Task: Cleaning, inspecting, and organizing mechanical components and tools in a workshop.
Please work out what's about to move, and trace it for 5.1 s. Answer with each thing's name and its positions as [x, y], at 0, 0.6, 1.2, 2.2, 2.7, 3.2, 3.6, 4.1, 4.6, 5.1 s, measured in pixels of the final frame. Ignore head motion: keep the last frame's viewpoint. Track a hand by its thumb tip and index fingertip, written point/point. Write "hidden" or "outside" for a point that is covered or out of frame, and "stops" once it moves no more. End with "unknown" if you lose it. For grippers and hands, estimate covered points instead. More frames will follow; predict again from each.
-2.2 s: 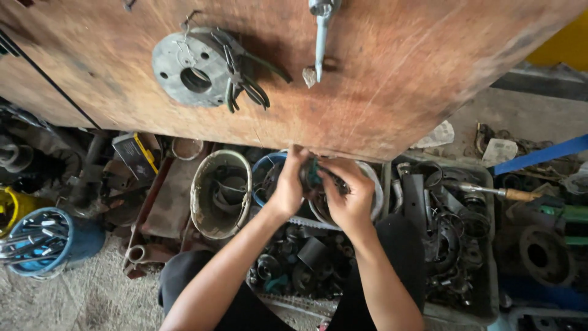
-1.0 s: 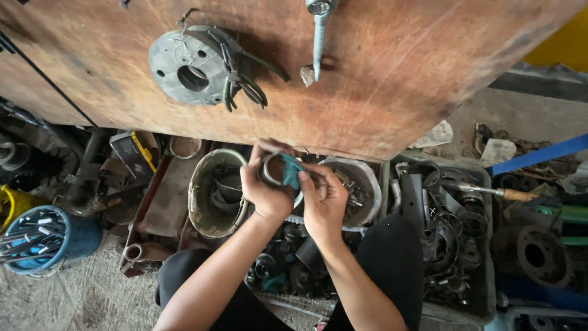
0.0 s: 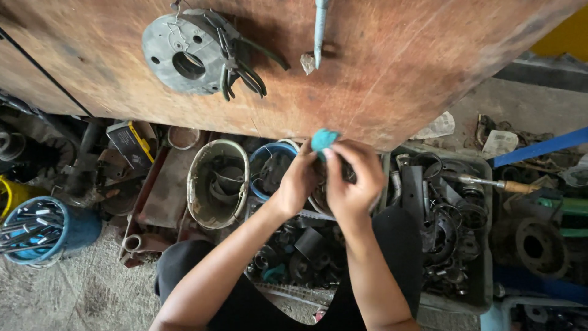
teal cleaning rag: [323, 141] [316, 147] [327, 140] [309, 189] [329, 186] [340, 158] [308, 160] [290, 165] [299, 176] [338, 148]
short metal sleeve ring: [317, 164] [326, 151] [323, 151] [312, 170] [326, 172] [324, 171] [305, 156] [295, 153] [298, 165] [332, 146]
left hand: [311, 151]/[325, 134] [304, 136]/[320, 146] [301, 137]/[313, 136] [305, 153]/[308, 157] [333, 192]/[313, 151] [344, 191]/[308, 131] [286, 138]/[310, 136] [257, 129]/[299, 141] [264, 123]/[298, 148] [325, 137]/[332, 135]
right hand: [326, 152]/[332, 146] [325, 159]/[321, 150] [333, 154]/[330, 143] [313, 183]/[311, 177] [329, 184]/[318, 178] [352, 163]/[351, 152] [316, 168]/[319, 160] [295, 171]/[293, 165] [297, 175]/[298, 166] [337, 155]/[341, 147]

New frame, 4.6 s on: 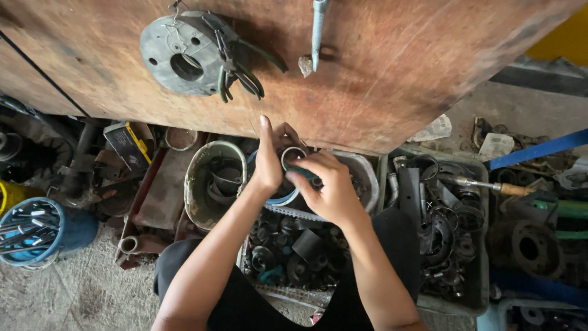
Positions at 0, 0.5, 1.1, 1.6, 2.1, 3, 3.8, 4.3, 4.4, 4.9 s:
teal cleaning rag: [296, 171] [335, 145] hidden hidden [354, 176] [365, 147] [342, 149] [356, 154] [358, 152] [363, 186]
short metal sleeve ring: [294, 159] [329, 142] [321, 187] [324, 185] [322, 194] stops
bolt with wide round flange: hidden hidden hidden hidden [319, 180] [325, 136] [337, 160] [336, 150] [340, 156] [354, 152]
left hand: [261, 119]/[295, 144] [322, 134]/[329, 132] [324, 200]/[313, 181] [317, 200]/[313, 181] [322, 181]/[317, 180] [330, 153]/[321, 120] [341, 179]/[343, 145] [339, 173]/[338, 136] [346, 179]/[346, 143] [358, 171]/[356, 140]
right hand: [294, 170]/[294, 161] [334, 151]/[338, 143] [351, 183]/[355, 177] [348, 188]/[349, 186] [345, 182]/[356, 184] [367, 150]/[355, 125] [351, 154]/[342, 144] [355, 156]/[354, 147] [355, 154]/[361, 148] [352, 172]/[364, 176]

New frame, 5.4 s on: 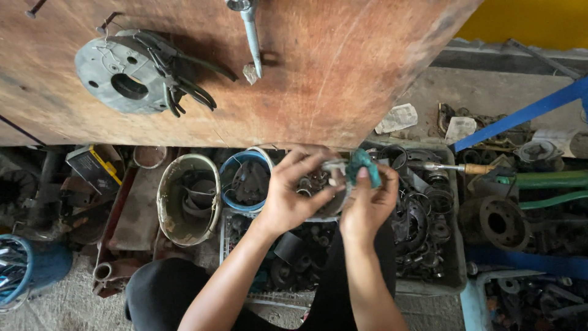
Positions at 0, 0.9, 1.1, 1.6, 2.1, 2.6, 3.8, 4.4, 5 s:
teal cleaning rag: [363, 167] [347, 176] [352, 174] [365, 172] [347, 179] [347, 179] [317, 198] [313, 199] [336, 180]
bolt with wide round flange: [335, 169] [331, 173] [334, 173] [344, 175] [334, 173] [337, 178] [311, 195] [304, 196] [322, 176]
left hand: [336, 190]/[334, 154] [324, 187]/[335, 156] [328, 187]/[339, 158] [337, 195]/[348, 150] [337, 185]/[341, 147] [330, 176]/[341, 154] [313, 172]/[325, 173] [296, 156]/[315, 169] [308, 183]/[328, 163]
right hand: [363, 176]/[370, 171] [340, 178]/[346, 169] [347, 178]/[354, 169] [359, 176]/[361, 169] [343, 183]/[350, 169] [341, 183]/[340, 168] [325, 199]/[320, 185] [311, 204]/[311, 187] [335, 193]/[349, 177]

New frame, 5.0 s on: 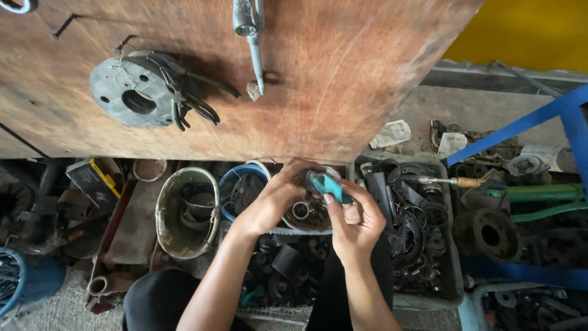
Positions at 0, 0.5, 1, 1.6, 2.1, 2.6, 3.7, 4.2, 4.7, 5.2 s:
teal cleaning rag: [330, 187] [324, 167] [337, 165] [330, 176] hidden hidden [320, 187] [320, 182] [333, 162] [355, 151]
bolt with wide round flange: [316, 182] [315, 169] [325, 178] hidden hidden hidden hidden hidden hidden hidden
flat gray metal washer: hidden hidden hidden hidden hidden hidden hidden [297, 174] [305, 169] [323, 150]
dark rusty metal washer: hidden hidden hidden hidden hidden hidden [285, 196] [296, 177] [302, 175] [297, 177]
left hand: [303, 189]/[322, 170] [304, 175]/[309, 162] [316, 183]/[319, 168] [296, 187]/[292, 180] [290, 209]/[289, 199] [295, 214]/[290, 208] [291, 192]/[291, 193] [282, 158]/[306, 159] [296, 160]/[306, 155] [312, 170]/[315, 156]
right hand: [329, 199]/[342, 183] [323, 171]/[328, 161] [336, 164]/[322, 179] [325, 178]/[319, 175] [322, 207]/[320, 204] [311, 207]/[315, 203] [312, 193]/[314, 195] [301, 186]/[302, 167] [322, 162]/[328, 158] [336, 148]/[337, 153]

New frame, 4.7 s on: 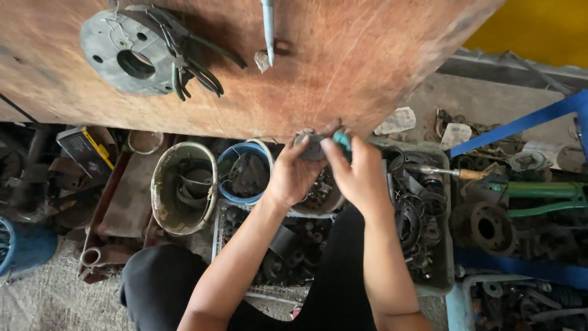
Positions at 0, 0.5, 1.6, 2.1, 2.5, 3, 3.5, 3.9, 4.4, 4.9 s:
teal cleaning rag: [343, 141] [368, 130] [307, 121] [324, 128] [319, 139] [317, 135] [340, 142] [331, 143] [308, 161] [353, 149]
flat gray metal washer: [313, 146] [334, 127] hidden [312, 128] [319, 127] [325, 131] [323, 134] [323, 141] [318, 143] [311, 145]
dark rusty metal washer: [310, 152] [304, 153] [294, 151] [290, 152] [292, 152] [298, 154] [293, 153] [294, 161] [295, 171] [294, 172]
left hand: [304, 136]/[315, 131] [320, 148]/[324, 133] [314, 140]/[314, 142] [310, 140]/[311, 142] [308, 139]/[314, 137] [314, 142]/[316, 142] [310, 140]/[316, 141] [319, 138]/[331, 139] [299, 142]/[329, 124] [287, 147]/[324, 131]
right hand: [332, 140]/[338, 136] [348, 126]/[348, 131] [320, 128]/[314, 115] [328, 136]/[326, 126] [323, 146]/[322, 138] [320, 139]/[318, 128] [337, 145]/[339, 138] [337, 145]/[341, 139] [316, 166]/[319, 164] [365, 157]/[373, 154]

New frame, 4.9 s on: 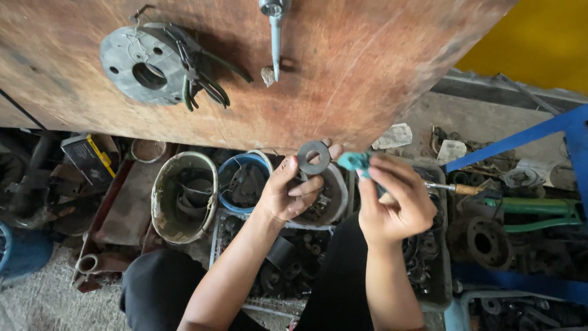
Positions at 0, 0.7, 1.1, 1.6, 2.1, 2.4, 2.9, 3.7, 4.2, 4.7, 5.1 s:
teal cleaning rag: [356, 163] [332, 154] [345, 155] [369, 140] [322, 139] [324, 140] [323, 148] [366, 143] [338, 168] [317, 174] [319, 188]
flat gray metal washer: [313, 157] [323, 163] [327, 165] [320, 152] [324, 140] [324, 142] [322, 143] [311, 142] [324, 171] [315, 175] hidden
dark rusty metal washer: [296, 183] hidden hidden [308, 176] [294, 164] [295, 165] [296, 165] [299, 166] [305, 178] [289, 165] [301, 163]
left hand: [290, 158]/[326, 143] [314, 163]/[335, 173] [312, 171]/[324, 190] [298, 144]/[329, 137] [312, 150]/[324, 131] [313, 154]/[325, 131] [308, 156]/[323, 133] [293, 138]/[318, 137] [316, 156]/[324, 165] [280, 145]/[294, 155] [291, 143]/[303, 150]
right hand: [366, 171]/[375, 169] [339, 157]/[340, 147] [347, 153]/[349, 153] [377, 144]/[386, 136] [330, 149]/[329, 139] [333, 148]/[333, 138] [325, 162]/[322, 154] [371, 155]/[373, 155] [340, 173]/[333, 163] [319, 174]/[320, 169] [318, 184]/[323, 179]

